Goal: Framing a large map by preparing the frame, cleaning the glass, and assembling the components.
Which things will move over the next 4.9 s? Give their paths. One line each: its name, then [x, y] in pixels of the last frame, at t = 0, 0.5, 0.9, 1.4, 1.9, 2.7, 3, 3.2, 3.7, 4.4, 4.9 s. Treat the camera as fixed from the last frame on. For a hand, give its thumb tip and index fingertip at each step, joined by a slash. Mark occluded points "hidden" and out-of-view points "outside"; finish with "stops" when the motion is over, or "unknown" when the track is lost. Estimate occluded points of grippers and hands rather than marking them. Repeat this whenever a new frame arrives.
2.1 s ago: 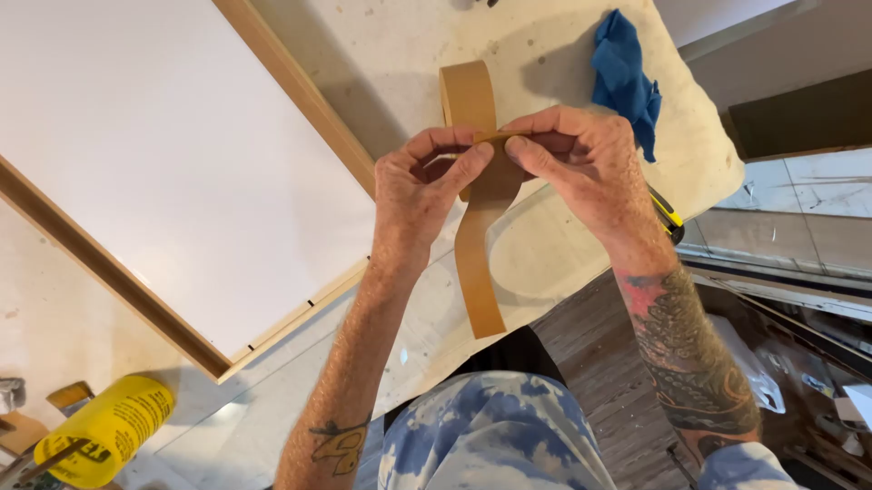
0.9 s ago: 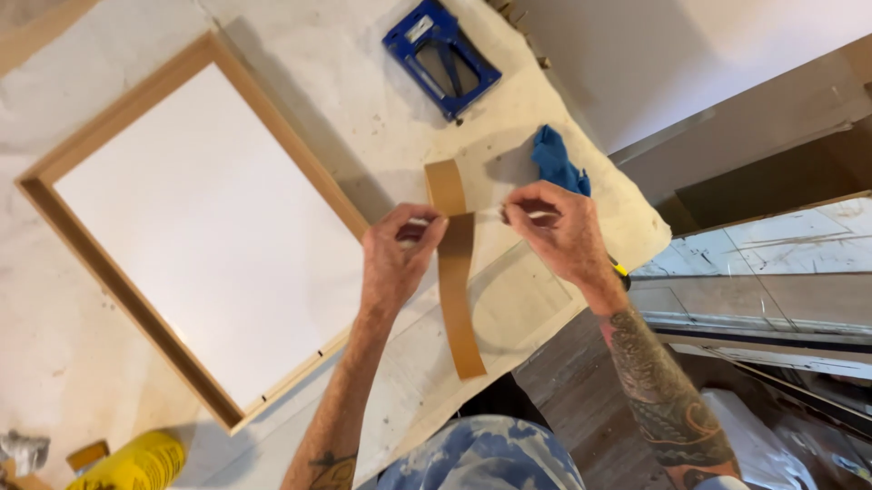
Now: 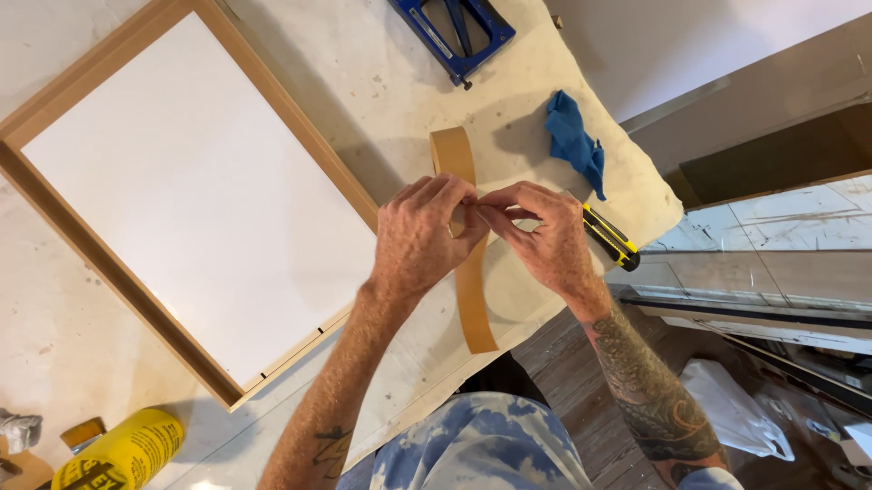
brown paper tape strip: [470, 279] [463, 271] [467, 272] [463, 274] [461, 283] [501, 272] [506, 265] [497, 268] [502, 255] [487, 256] [486, 253]
yellow and black utility knife: [605, 233] [605, 233] [605, 233] [605, 233] [605, 233] [605, 233] [613, 217] [601, 225] [571, 230] [572, 153] [564, 138]
left hand: [472, 210]/[473, 205] [477, 206]/[480, 203] [467, 212]/[469, 211] [456, 212]/[460, 215] [452, 218]/[452, 219] [500, 222]/[507, 213] [464, 228]/[466, 219] [474, 235]/[453, 212] [442, 212]/[433, 185] [471, 207]/[468, 187] [496, 200]/[484, 190]
right hand: [477, 208]/[478, 201] [487, 205]/[491, 199] [529, 201]/[529, 196] [490, 215]/[489, 211] [492, 220]/[491, 216] [505, 215]/[511, 209] [596, 221]/[609, 212] [588, 242]/[600, 215] [547, 243]/[535, 207] [541, 174]/[522, 154] [535, 166]/[513, 145]

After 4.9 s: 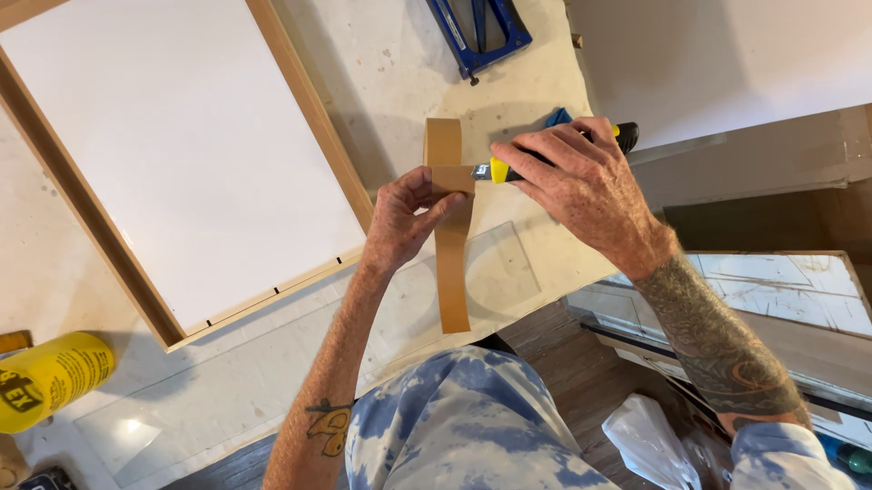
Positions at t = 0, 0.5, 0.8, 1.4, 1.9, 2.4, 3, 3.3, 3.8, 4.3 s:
brown paper tape strip: [451, 249] [425, 241] [444, 240] [441, 240] [448, 241] [437, 240] [452, 237] [451, 241] [434, 245] [431, 244]
yellow and black utility knife: [548, 154] [575, 170] [562, 183] [555, 182] [545, 183] [548, 164] [550, 184] [547, 179] [546, 144] [542, 143]
left hand: [471, 200]/[462, 187] [451, 201]/[448, 179] [431, 180]/[439, 182] [413, 180]/[427, 177] [411, 177]/[424, 180] [423, 181]/[431, 183] [408, 173]/[420, 173] [420, 179]/[433, 181] [444, 188]/[446, 190] [445, 194]/[444, 199]
right hand: [516, 175]/[498, 149] [547, 189]/[537, 156] [534, 198]/[524, 170] [525, 194]/[516, 171] [520, 195]/[505, 172] [523, 181]/[507, 157] [527, 199]/[510, 177] [522, 193]/[504, 171] [515, 161]/[492, 142] [510, 162]/[487, 139]

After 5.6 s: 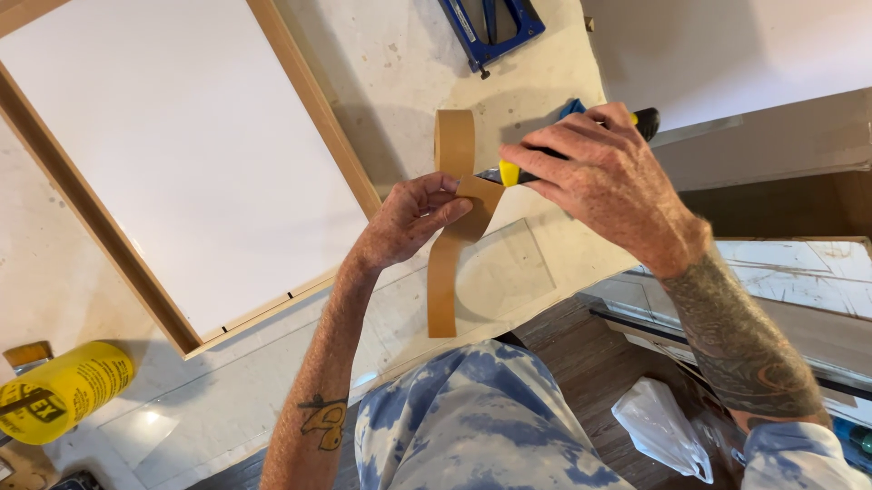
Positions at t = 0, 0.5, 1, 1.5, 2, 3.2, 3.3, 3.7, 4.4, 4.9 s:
brown paper tape strip: [444, 252] [438, 252] [440, 253] [424, 210] [412, 195] [451, 282] [447, 295] [405, 378] [345, 366] [330, 369]
roll of brown paper tape: [455, 144] [455, 144] [455, 144] [455, 144] [459, 145] [493, 131] stops
yellow and black utility knife: [561, 154] [563, 158] [604, 135] [571, 239] [579, 243] stops
left hand: [464, 206]/[455, 206] [462, 205]/[456, 209] [465, 208]/[456, 213] [436, 127]/[435, 120] [391, 114]/[390, 112] [402, 289]/[364, 250] [362, 340]/[311, 312] [328, 421]/[333, 425] [201, 461]/[197, 465] outside
right hand: [530, 174]/[506, 150] [527, 171]/[509, 154] [575, 141]/[582, 98] [553, 239]/[572, 207] [477, 153]/[463, 93] [427, 316]/[421, 275] [426, 352]/[404, 302] [355, 465]/[354, 426] [394, 392]/[393, 365] [373, 360]/[367, 352]

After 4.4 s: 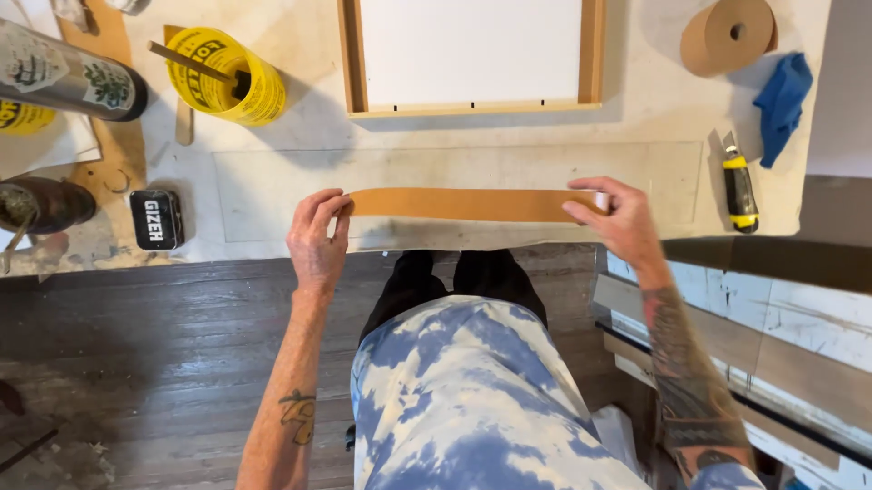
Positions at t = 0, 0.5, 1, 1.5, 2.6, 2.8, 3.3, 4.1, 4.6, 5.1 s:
black foam brush with wooden handle: [204, 69] [204, 69] [183, 60] [224, 74] [228, 48] [234, 50] [237, 52] [436, 199] [398, 195] [432, 197]
left hand: [345, 202]/[348, 198] [325, 224]/[336, 197] unknown
right hand: [570, 210]/[578, 185] [572, 167]/[578, 152] [209, 73]/[199, 63] [201, 73]/[207, 63] [194, 39]/[210, 37] [203, 44]/[221, 40] [204, 36]/[222, 38] [428, 198]/[430, 187] [389, 196]/[390, 188] [427, 198]/[429, 191]

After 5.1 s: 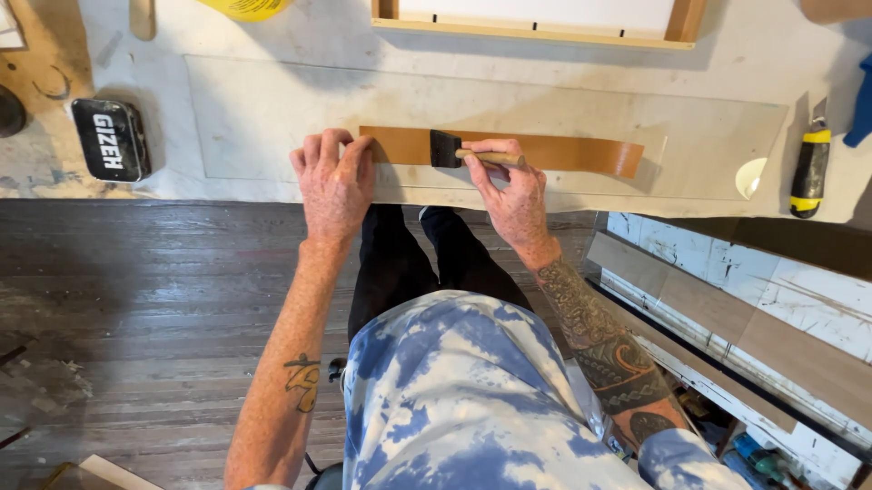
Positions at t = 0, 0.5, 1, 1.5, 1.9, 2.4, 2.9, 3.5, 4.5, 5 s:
black foam brush with wooden handle: [469, 154] [541, 157] [614, 161] [697, 169] [433, 154] [640, 169] [615, 160] [646, 175] [401, 145] [432, 139]
left hand: [367, 150]/[368, 141] [370, 157]/[372, 144] [370, 155]/[373, 143] [368, 159]/[367, 144] [367, 159]/[367, 146] [367, 153]/[368, 142] [365, 153]/[366, 142] [365, 157]/[363, 144] [551, 200]/[503, 157] [550, 196]/[504, 158]
right hand: [467, 158]/[470, 149] [552, 161]/[557, 155] [629, 166]/[635, 162] [696, 170]/[706, 169] [432, 161]/[435, 149] [650, 171]/[660, 168] [632, 162]/[639, 157] [662, 176]/[669, 174] [380, 167]/[389, 146] [412, 160]/[420, 140]

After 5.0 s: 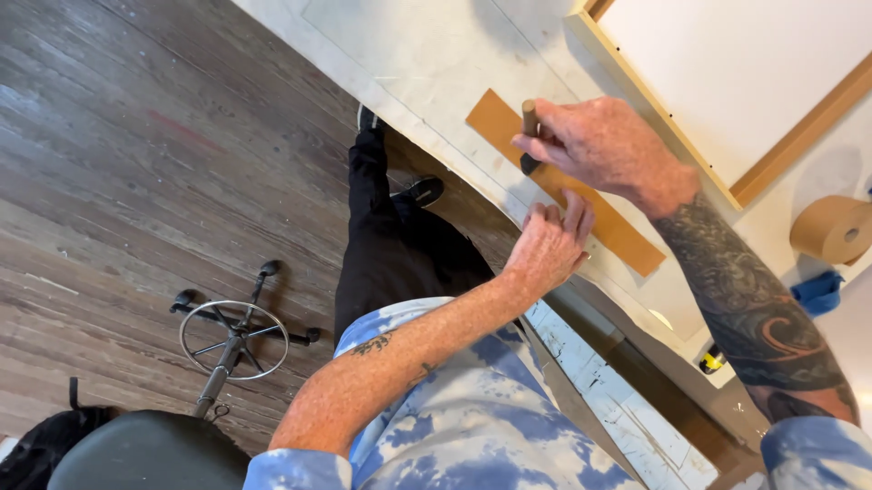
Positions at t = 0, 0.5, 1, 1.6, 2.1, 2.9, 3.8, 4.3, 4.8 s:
brown paper tape strip: [565, 188] [565, 188] [565, 188] [574, 180] [598, 203] [674, 252] [710, 139] [673, 106] [658, 112]
black foam brush with wooden handle: [530, 139] [511, 116] [517, 12] outside outside outside outside outside hidden
left hand: [587, 253]/[577, 198] [571, 239]/[572, 201] [555, 223]/[576, 201] [581, 207]/[600, 198] [594, 225]/[614, 207] [551, 200]/[576, 160] [603, 50]/outside [597, 8]/outside [595, 24]/outside
right hand: [527, 146]/[542, 134] [504, 120]/[521, 111] outside [706, 112]/[724, 98] [637, 262]/[670, 256] [761, 339]/[802, 334] [799, 226]/[796, 229] [752, 197]/[751, 202] [733, 201]/[739, 203]

